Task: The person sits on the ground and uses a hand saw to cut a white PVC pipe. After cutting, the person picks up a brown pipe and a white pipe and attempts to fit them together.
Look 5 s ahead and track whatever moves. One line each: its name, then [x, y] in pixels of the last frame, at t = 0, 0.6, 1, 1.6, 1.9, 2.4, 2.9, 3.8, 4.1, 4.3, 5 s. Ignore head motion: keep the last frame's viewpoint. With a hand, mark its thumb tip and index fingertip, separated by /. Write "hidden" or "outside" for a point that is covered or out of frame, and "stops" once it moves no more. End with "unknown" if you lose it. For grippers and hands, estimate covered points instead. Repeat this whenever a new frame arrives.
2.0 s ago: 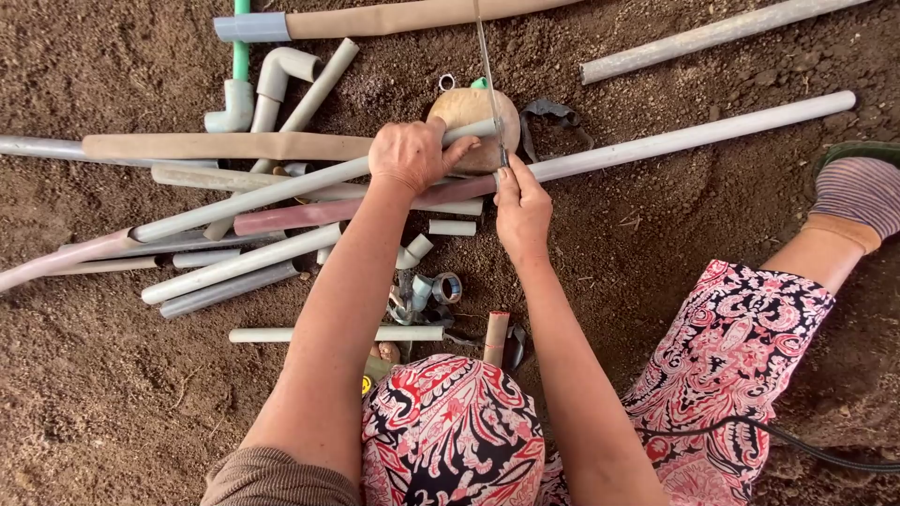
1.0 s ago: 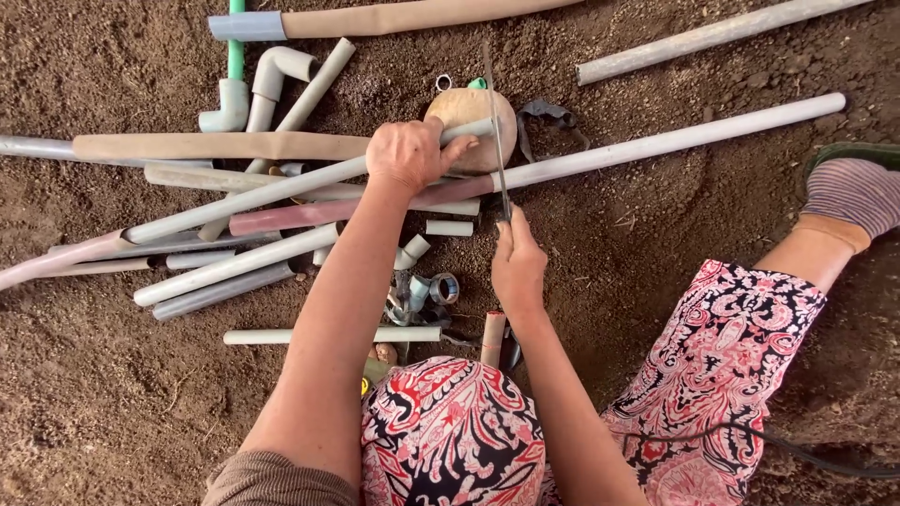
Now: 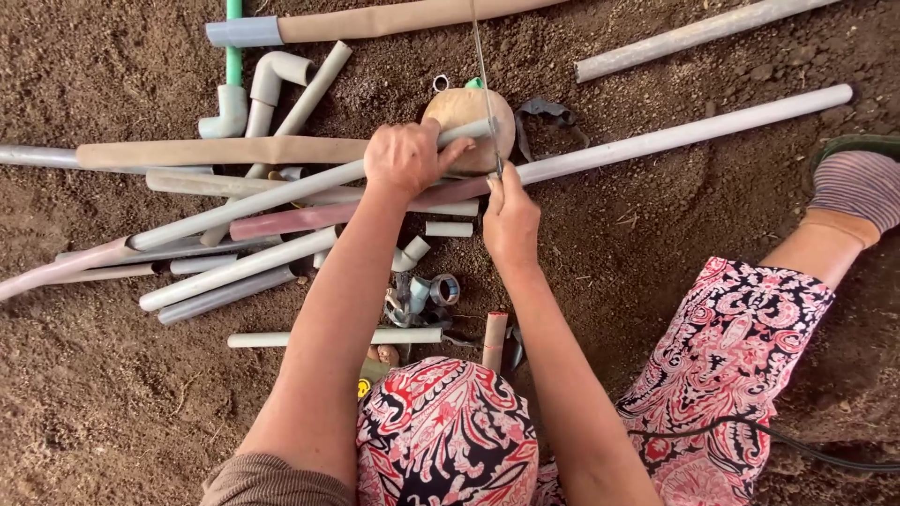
thin hand saw with black handle: [488, 96] [487, 97] [497, 138] [498, 140] [485, 95] [483, 98] [486, 99] [486, 97] [491, 120] [488, 117] [480, 93]
right hand: [494, 182]/[498, 161] [499, 174]/[501, 158] [504, 226]/[509, 207] [507, 228]/[512, 209] [496, 185]/[503, 165] [494, 185]/[500, 168] [495, 186]/[501, 167] [500, 177]/[501, 160] [499, 212]/[508, 193] [499, 201]/[508, 181] [492, 180]/[501, 162]

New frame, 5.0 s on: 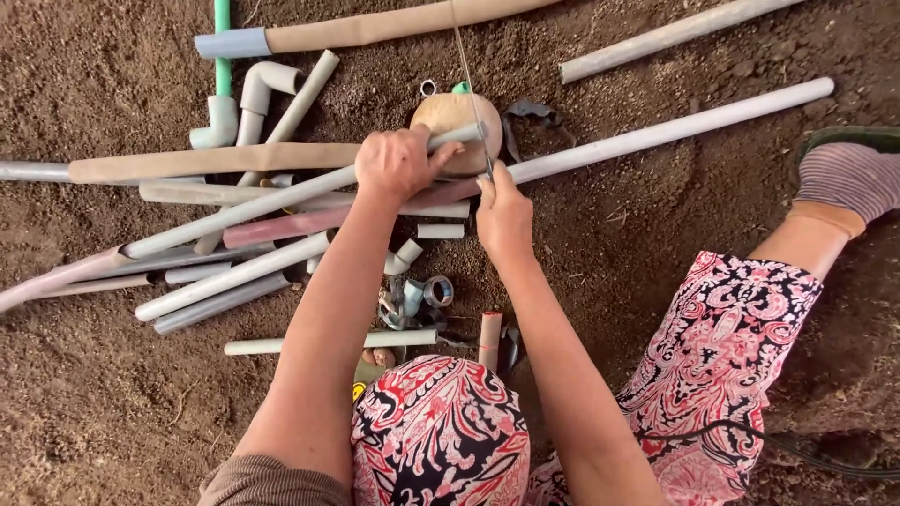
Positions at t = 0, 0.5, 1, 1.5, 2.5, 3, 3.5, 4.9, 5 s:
thin hand saw with black handle: [471, 94] [478, 110] [484, 127] [485, 132] [476, 98] [479, 114] [485, 127] [487, 138] [487, 141]
right hand: [483, 180]/[492, 162] [487, 189]/[494, 173] [492, 213]/[498, 195] [493, 218]/[502, 199] [483, 182]/[490, 163] [493, 204]/[504, 184] [493, 217]/[501, 198] stops

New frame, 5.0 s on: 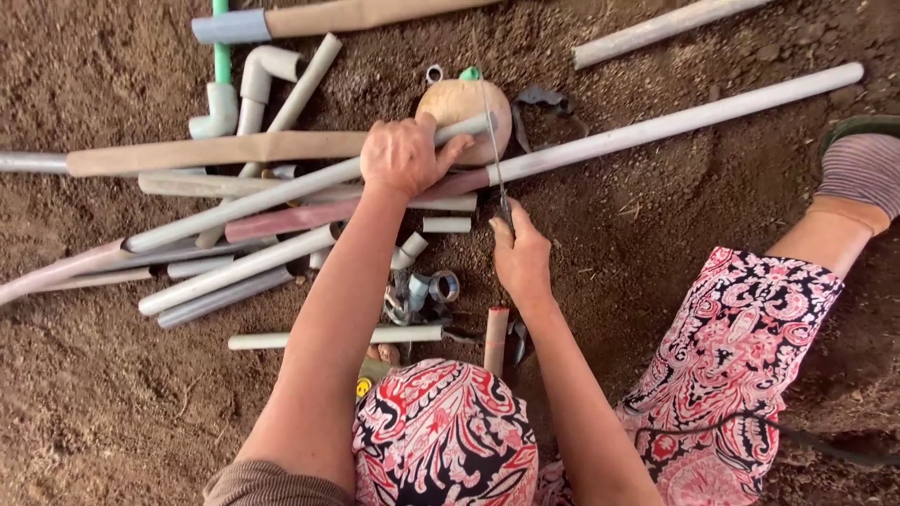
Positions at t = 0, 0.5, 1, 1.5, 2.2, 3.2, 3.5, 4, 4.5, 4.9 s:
thin hand saw with black handle: [492, 132] [493, 138] [487, 108] [489, 100] [487, 102] [496, 112] [493, 105] [488, 105] [491, 114] [495, 135]
right hand: [498, 216]/[507, 199] [512, 235]/[513, 213] [498, 209]/[511, 183] [501, 193]/[508, 169] [497, 201]/[502, 176] [500, 207]/[515, 182] [509, 217]/[515, 190] [499, 201]/[510, 175] [503, 214]/[511, 191] [504, 240]/[512, 218]

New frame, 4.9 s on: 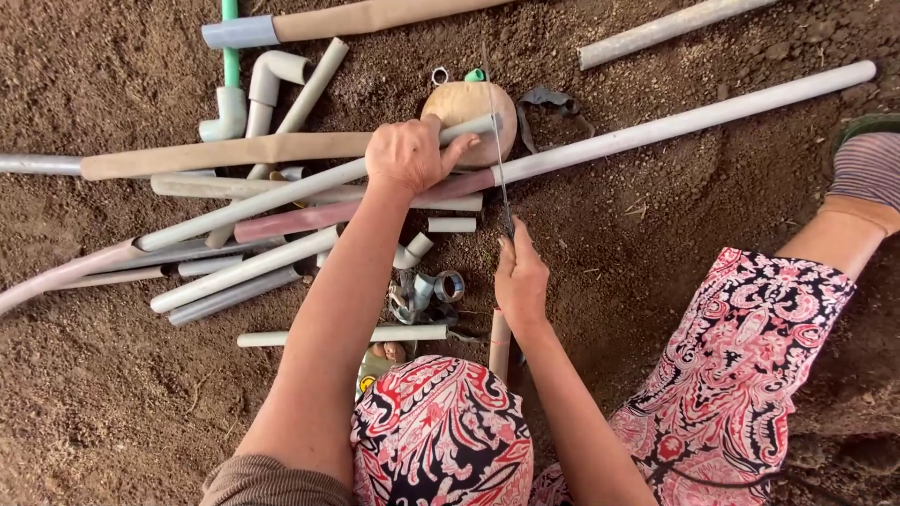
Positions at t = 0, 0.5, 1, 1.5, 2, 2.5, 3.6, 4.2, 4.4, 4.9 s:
thin hand saw with black handle: [496, 135] [496, 147] [495, 150] [496, 159] [498, 154] [500, 153] [496, 119] [501, 158] [496, 116] [505, 153]
right hand: [506, 240]/[514, 218] [504, 229]/[510, 221] [504, 242]/[510, 232] [506, 248]/[517, 242] [503, 245]/[513, 244] [503, 244]/[513, 245] [494, 215]/[501, 225] [508, 246]/[512, 255] [495, 215]/[498, 221] [507, 243]/[509, 249]

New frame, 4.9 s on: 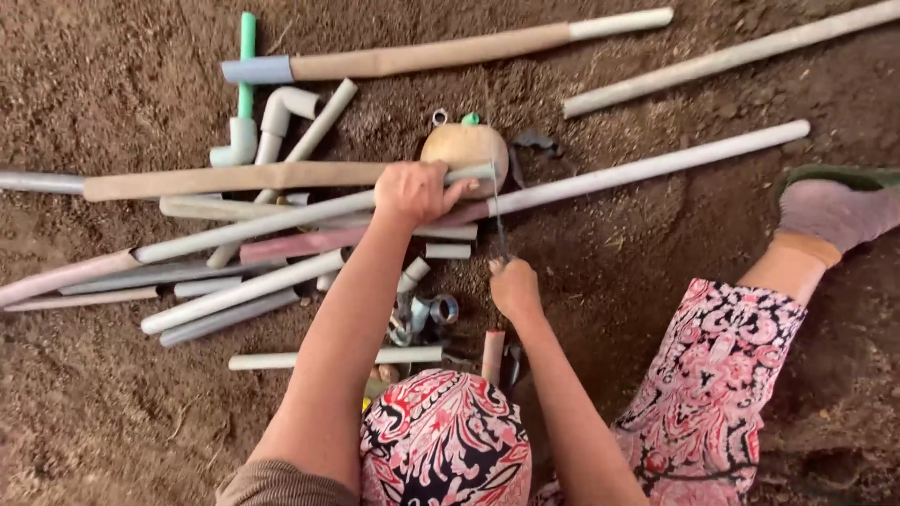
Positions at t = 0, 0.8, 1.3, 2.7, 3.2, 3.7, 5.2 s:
thin hand saw with black handle: [496, 183] [498, 163] [497, 192] [482, 135] [486, 144] [492, 152] [493, 145]
left hand: [465, 186]/[437, 183] [471, 183]/[439, 189] [472, 184]/[436, 182] [458, 166]/[423, 168] [466, 179]/[430, 186] [468, 176]/[435, 179] [470, 183]/[437, 183]
right hand: [498, 265]/[500, 271] [499, 251]/[500, 258] [502, 272]/[505, 292] [495, 207]/[498, 184] [506, 212]/[501, 199] [514, 231]/[510, 216] [499, 225]/[508, 208]

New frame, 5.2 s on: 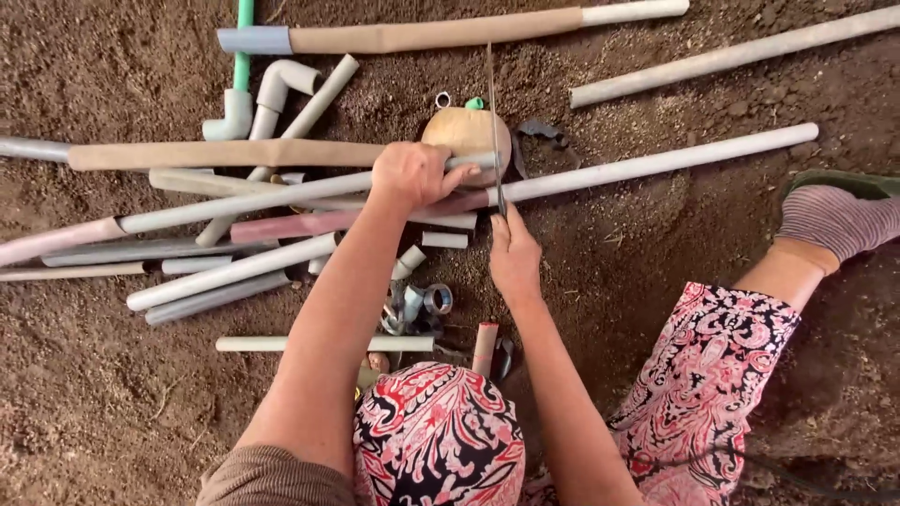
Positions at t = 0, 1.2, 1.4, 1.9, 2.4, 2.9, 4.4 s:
thin hand saw with black handle: [495, 135] [498, 140] [500, 171] [497, 133] [494, 138] [496, 137] [503, 151]
right hand: [498, 219]/[507, 201] [504, 222]/[509, 212] [504, 262]/[513, 251] [503, 211]/[512, 192] [506, 221]/[507, 207] [509, 223]/[510, 206] [514, 228]/[514, 216]

